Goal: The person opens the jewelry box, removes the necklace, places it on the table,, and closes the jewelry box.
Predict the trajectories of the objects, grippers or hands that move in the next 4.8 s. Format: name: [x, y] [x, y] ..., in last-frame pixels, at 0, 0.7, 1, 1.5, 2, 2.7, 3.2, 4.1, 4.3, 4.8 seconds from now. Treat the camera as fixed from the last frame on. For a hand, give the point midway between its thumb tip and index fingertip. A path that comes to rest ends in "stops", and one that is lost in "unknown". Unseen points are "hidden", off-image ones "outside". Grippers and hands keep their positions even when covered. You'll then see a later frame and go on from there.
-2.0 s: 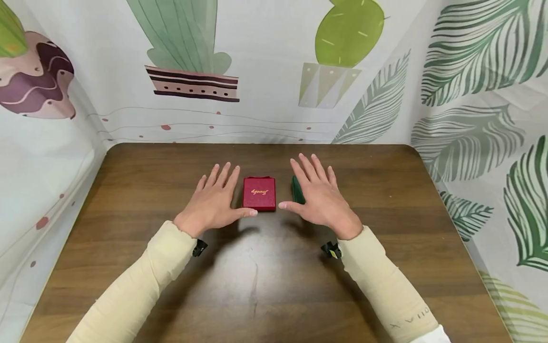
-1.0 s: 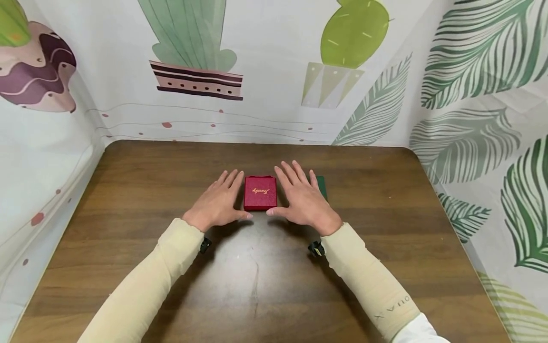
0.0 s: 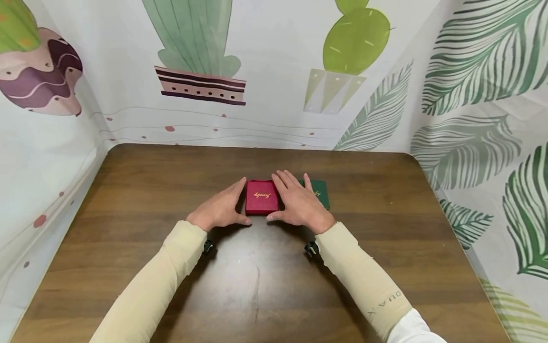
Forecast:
red jewelry box sleeve with gold lettering: [262, 197] [262, 197] [262, 197] [261, 197] [261, 198] [260, 196] [260, 195] [259, 186] [259, 185] [257, 183]
left hand: [249, 200] [250, 199] [250, 199] [250, 198] [250, 200] [249, 198] [249, 198] [248, 189] stops
right hand: [272, 197] [270, 198] [269, 199] [269, 200] [268, 201] [268, 200] [268, 198] [268, 190] [267, 188] [265, 185]

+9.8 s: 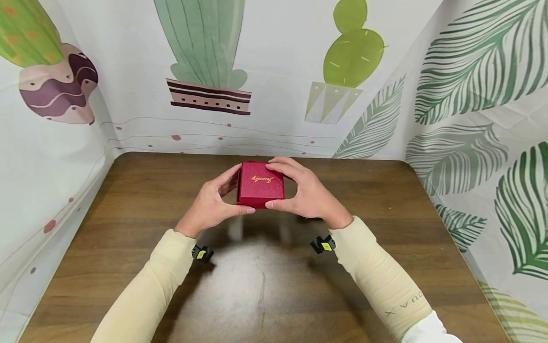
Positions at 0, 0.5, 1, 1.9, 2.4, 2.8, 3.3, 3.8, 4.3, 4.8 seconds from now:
red jewelry box sleeve with gold lettering: [261, 184] [265, 185] [269, 186] [278, 184] [283, 185] stops
red box tray with black lining: hidden [241, 189] [243, 189] [243, 190] [239, 191] [236, 191] [234, 193] [233, 195] [231, 197] [230, 199]
silver pendant necklace: hidden hidden hidden [244, 185] [239, 185] [236, 187] [233, 188] [232, 189] [231, 191] [230, 195]
left hand: [251, 186] [249, 189] [247, 191] [241, 193] [235, 193] [232, 193] [230, 194] [229, 196] [228, 198] [225, 200]
right hand: [267, 186] [270, 187] [274, 187] [283, 188] [289, 188] [290, 187] unknown

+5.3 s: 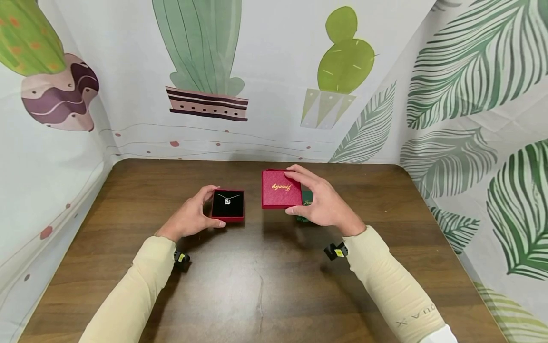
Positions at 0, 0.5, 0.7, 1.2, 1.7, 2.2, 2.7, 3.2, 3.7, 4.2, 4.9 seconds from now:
red jewelry box sleeve with gold lettering: [282, 189] [282, 190] [282, 190] [281, 189] [280, 190] [279, 190] [278, 191] [276, 193] [276, 196] [275, 198] [276, 203]
right hand: [287, 192] [287, 193] [287, 193] [286, 192] [285, 193] [284, 193] [282, 195] [279, 197] [281, 200] stops

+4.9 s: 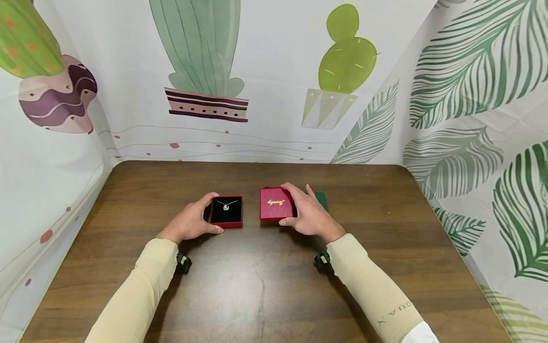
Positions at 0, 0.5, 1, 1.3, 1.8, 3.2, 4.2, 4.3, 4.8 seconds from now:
right hand: [283, 205] [282, 208] [280, 210] [278, 212] [277, 213] [277, 215] [276, 214] [275, 214] [267, 215]

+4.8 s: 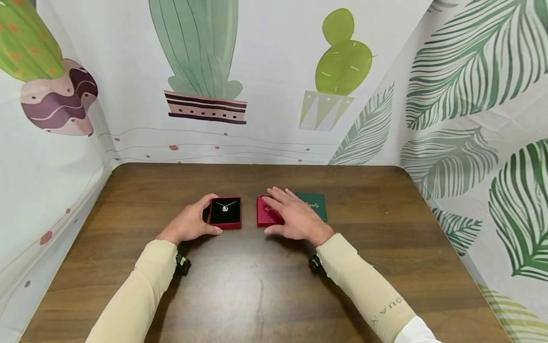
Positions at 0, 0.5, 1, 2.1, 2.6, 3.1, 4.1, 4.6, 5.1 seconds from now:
right hand: [266, 216] [259, 215] [249, 215] [239, 213] [238, 213] [232, 212] [227, 217] [227, 212] [223, 210]

